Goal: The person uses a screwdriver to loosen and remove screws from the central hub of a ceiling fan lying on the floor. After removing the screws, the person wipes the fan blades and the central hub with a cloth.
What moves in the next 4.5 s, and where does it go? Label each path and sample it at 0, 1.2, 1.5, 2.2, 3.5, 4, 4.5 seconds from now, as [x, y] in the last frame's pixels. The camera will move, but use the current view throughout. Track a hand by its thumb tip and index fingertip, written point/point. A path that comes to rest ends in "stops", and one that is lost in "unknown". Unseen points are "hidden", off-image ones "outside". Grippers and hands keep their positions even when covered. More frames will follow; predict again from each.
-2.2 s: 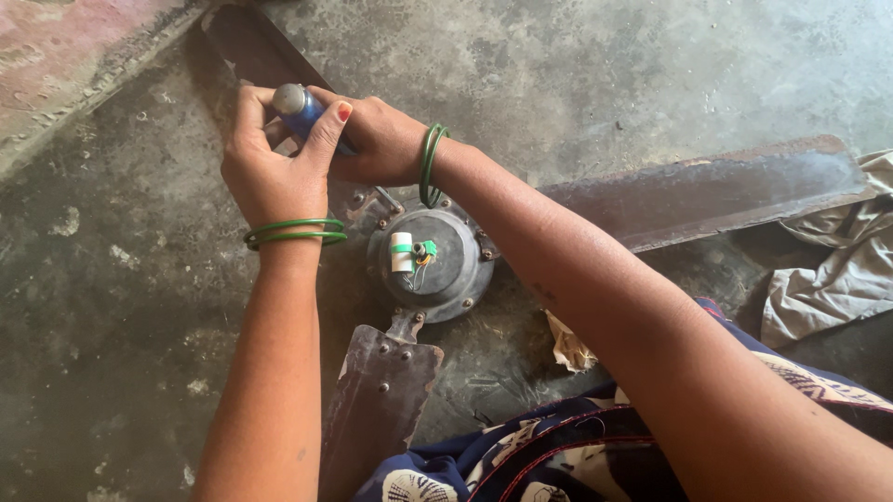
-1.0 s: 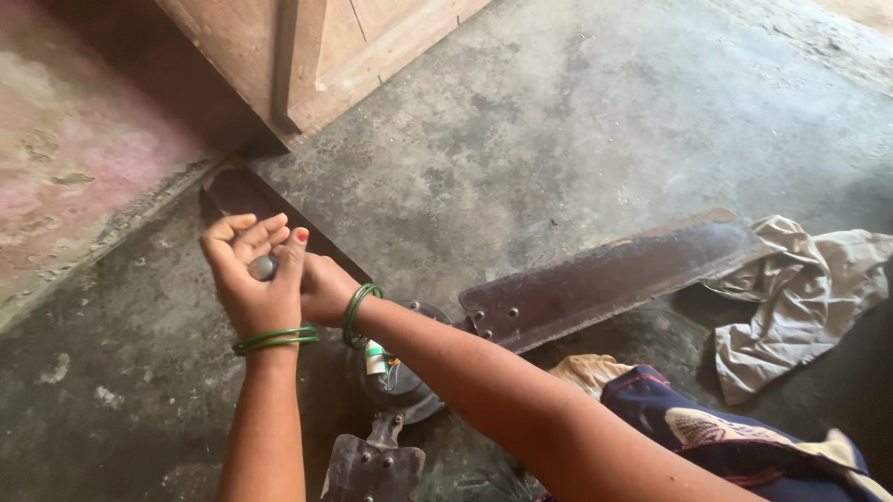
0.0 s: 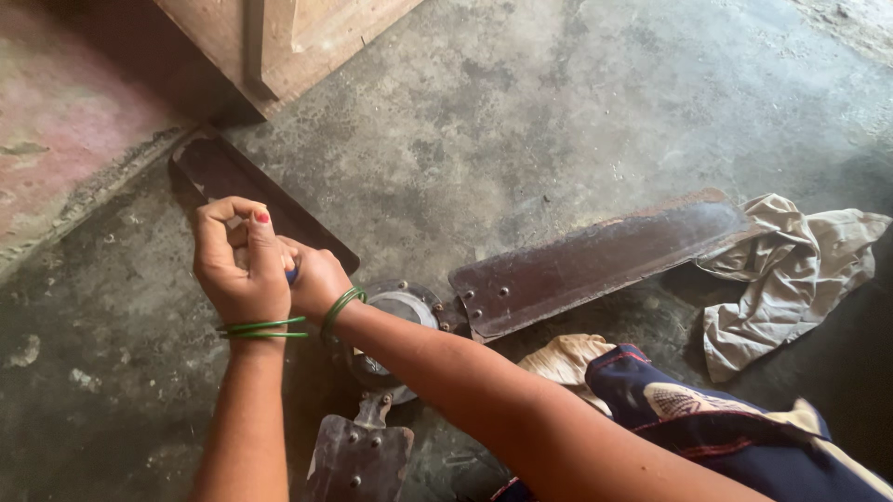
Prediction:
blue-handled screwdriver: [290, 275] [280, 287] [286, 286] [284, 292] [286, 282] [285, 290] [267, 304]
left hand: [262, 210]/[257, 213] [277, 224]/[271, 227] [283, 226]/[276, 226] [252, 228]/[268, 242] [233, 223]/[252, 279] [253, 251]/[253, 265] [189, 251]/[221, 279]
right hand: [260, 285]/[269, 260] [267, 305]/[269, 285] [261, 289]/[269, 273] [263, 301]/[267, 274] [254, 291]/[261, 268] [256, 304]/[262, 285] [253, 337]/[259, 315]

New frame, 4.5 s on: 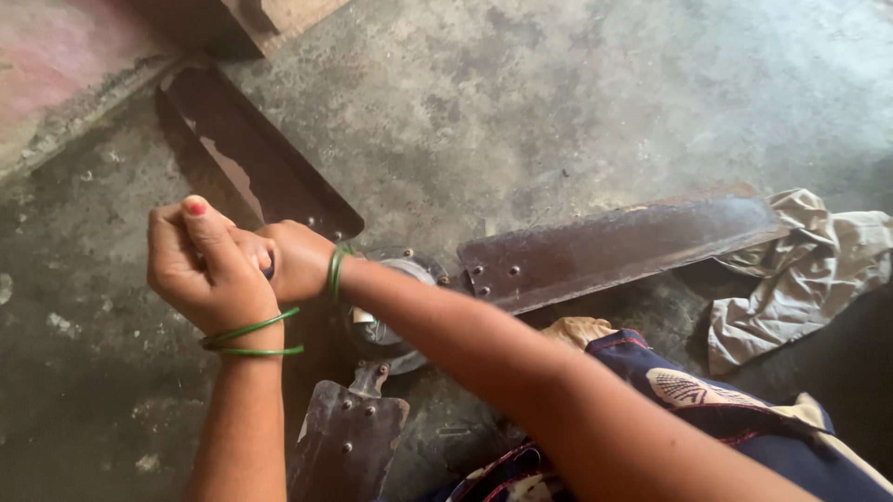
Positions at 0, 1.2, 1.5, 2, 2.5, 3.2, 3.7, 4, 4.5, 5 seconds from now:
blue-handled screwdriver: [269, 262] [267, 246] [266, 236] [271, 233] [271, 223] [271, 210] [274, 216] [276, 205] [263, 199] [264, 200]
left hand: [191, 198]/[225, 232] [187, 174]/[218, 210] [249, 198]/[225, 181] [260, 186]/[240, 160] [265, 204]/[229, 174] [294, 206]/[276, 191] [291, 222]/[278, 193] [290, 195]/[268, 180] [282, 179]/[251, 173] [285, 181]/[258, 173]
right hand: [249, 293]/[256, 270] [235, 258]/[239, 225] [247, 253]/[254, 235] [257, 253]/[248, 221] [258, 246]/[261, 213] [252, 226]/[262, 212] [257, 226]/[263, 203] [273, 230]/[270, 190] [275, 226]/[266, 191] [282, 227]/[272, 193]

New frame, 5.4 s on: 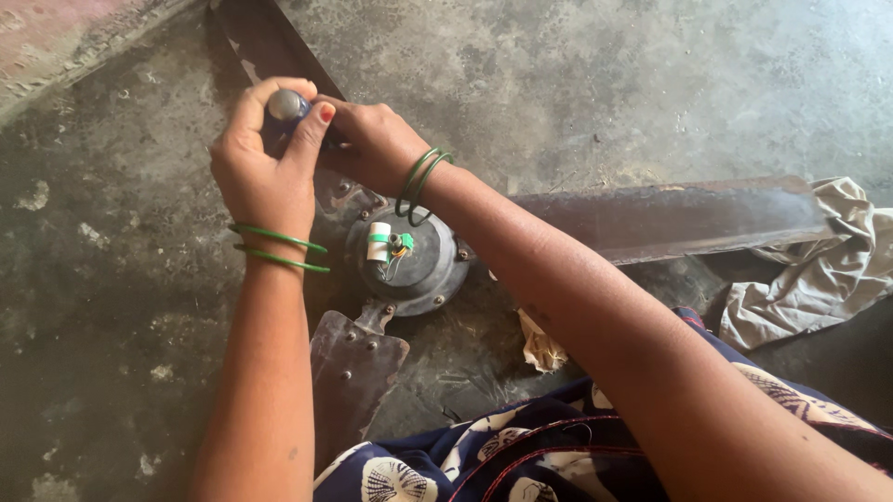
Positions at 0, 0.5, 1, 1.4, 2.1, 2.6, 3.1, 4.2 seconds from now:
blue-handled screwdriver: [307, 125] [304, 105] [303, 104] [303, 106] [300, 101] [315, 101] stops
left hand: [328, 104]/[304, 94] [327, 86]/[297, 73] [327, 87]/[296, 69] [330, 85]/[297, 72] [319, 82]/[291, 63] [343, 82]/[295, 68] [341, 83]/[296, 70] [347, 77]/[295, 74]
right hand: [314, 154]/[310, 122] [315, 144]/[315, 108] [318, 147]/[318, 112] [317, 148]/[318, 111] [313, 139]/[319, 102] [330, 139]/[327, 102] [325, 139]/[320, 99] [328, 140]/[331, 111]

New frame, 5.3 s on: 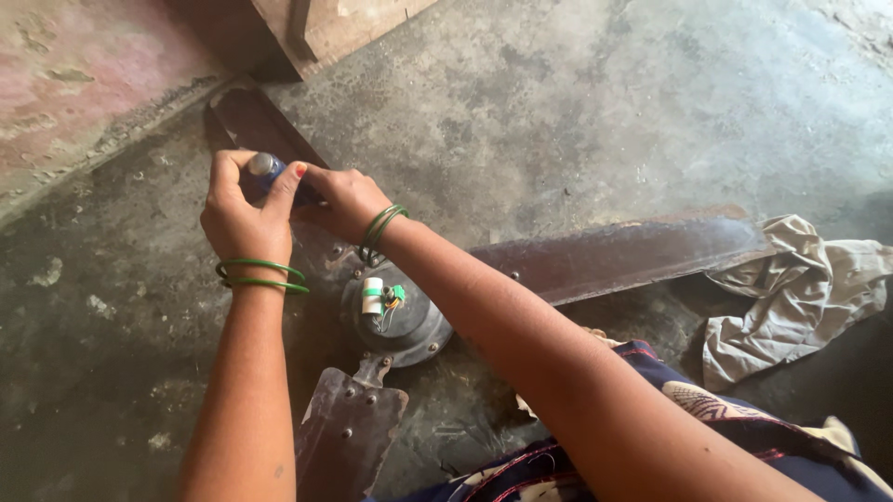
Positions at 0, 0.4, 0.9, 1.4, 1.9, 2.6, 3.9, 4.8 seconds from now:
blue-handled screwdriver: [286, 184] [290, 182] [289, 180] [289, 176] [298, 182] [293, 171] [322, 213] hidden
left hand: [302, 163]/[261, 165] [308, 163]/[268, 164] [312, 163]/[265, 164] [309, 157]/[271, 152] [322, 170]/[286, 157] [319, 158]/[274, 155] [269, 112]/[291, 144] [313, 101]/[332, 131]
right hand: [298, 214]/[293, 175] [302, 211]/[297, 168] [306, 208]/[307, 188] [302, 203]/[306, 176] [314, 206]/[311, 184] [314, 201]/[317, 183] [288, 220]/[278, 191] [297, 199]/[308, 186]

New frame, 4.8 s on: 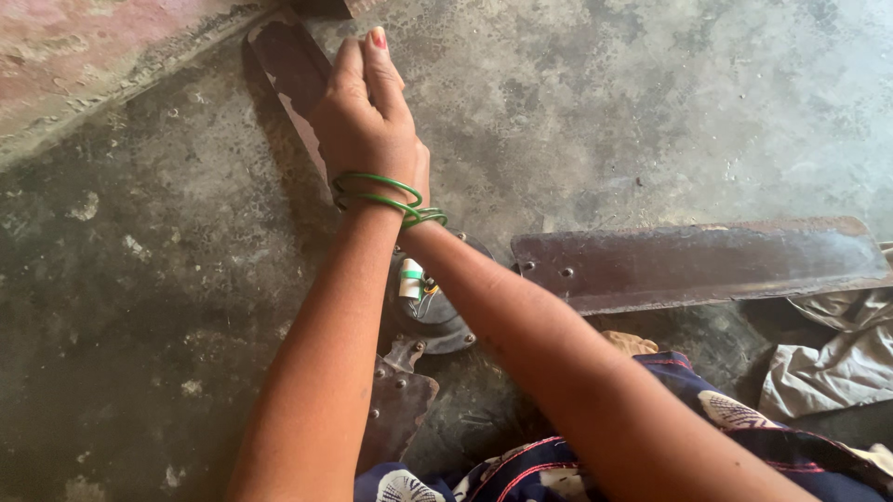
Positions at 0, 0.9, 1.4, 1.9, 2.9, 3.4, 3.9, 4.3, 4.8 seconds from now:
blue-handled screwdriver: hidden hidden hidden [386, 140] hidden hidden [383, 164] [370, 181] [372, 170]
left hand: [377, 37]/[391, 75] [388, 48]/[394, 98] [443, 62]/[419, 116] [398, 59]/[396, 97] [396, 49]/[402, 109] [431, 72]/[427, 115] [375, 89]/[379, 135] [350, 101]/[364, 145] [346, 74]/[357, 134]
right hand: [344, 148]/[356, 134] [352, 166]/[358, 152] [364, 145]/[385, 136] [361, 175]/[352, 148] [361, 159]/[375, 149] [398, 152]/[401, 145] [368, 191]/[362, 168] [339, 200]/[341, 172] [337, 171]/[356, 163]

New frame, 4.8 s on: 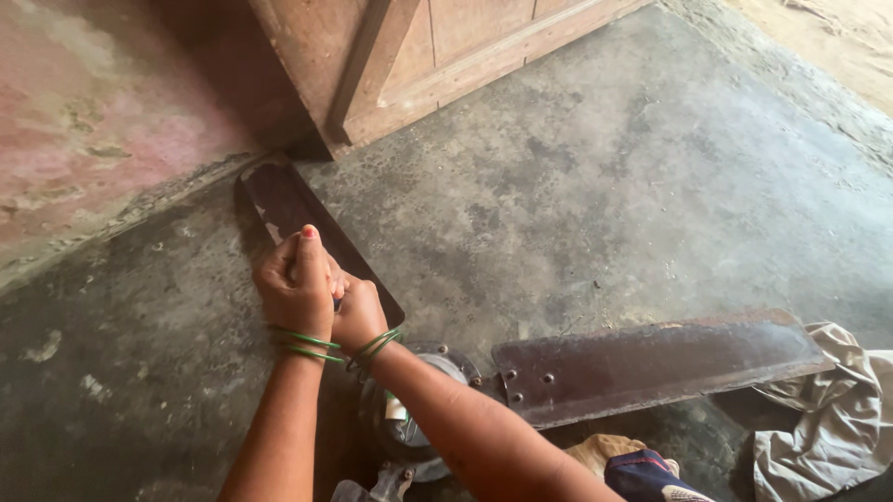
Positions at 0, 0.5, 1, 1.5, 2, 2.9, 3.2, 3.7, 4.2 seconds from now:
blue-handled screwdriver: [336, 301] [363, 292] [372, 289] [367, 315] [353, 278] [362, 269] stops
brown three-blade ceiling fan: [420, 414] [415, 409] [402, 410] [398, 421] stops
left hand: [310, 227]/[321, 276] [358, 220]/[365, 258] [371, 232]/[369, 265] [383, 254]/[344, 216] [386, 268]/[367, 252] [367, 348]/[363, 331] [365, 302]/[324, 244] [382, 261]/[387, 247] [390, 259]/[397, 253]
right hand: [302, 302]/[321, 291] [332, 278]/[341, 254] [338, 289]/[343, 263] [337, 295]/[332, 284] [328, 295]/[332, 281] [327, 278]/[339, 271] [320, 288]/[329, 279] [333, 267]/[346, 257] [334, 265]/[349, 256]

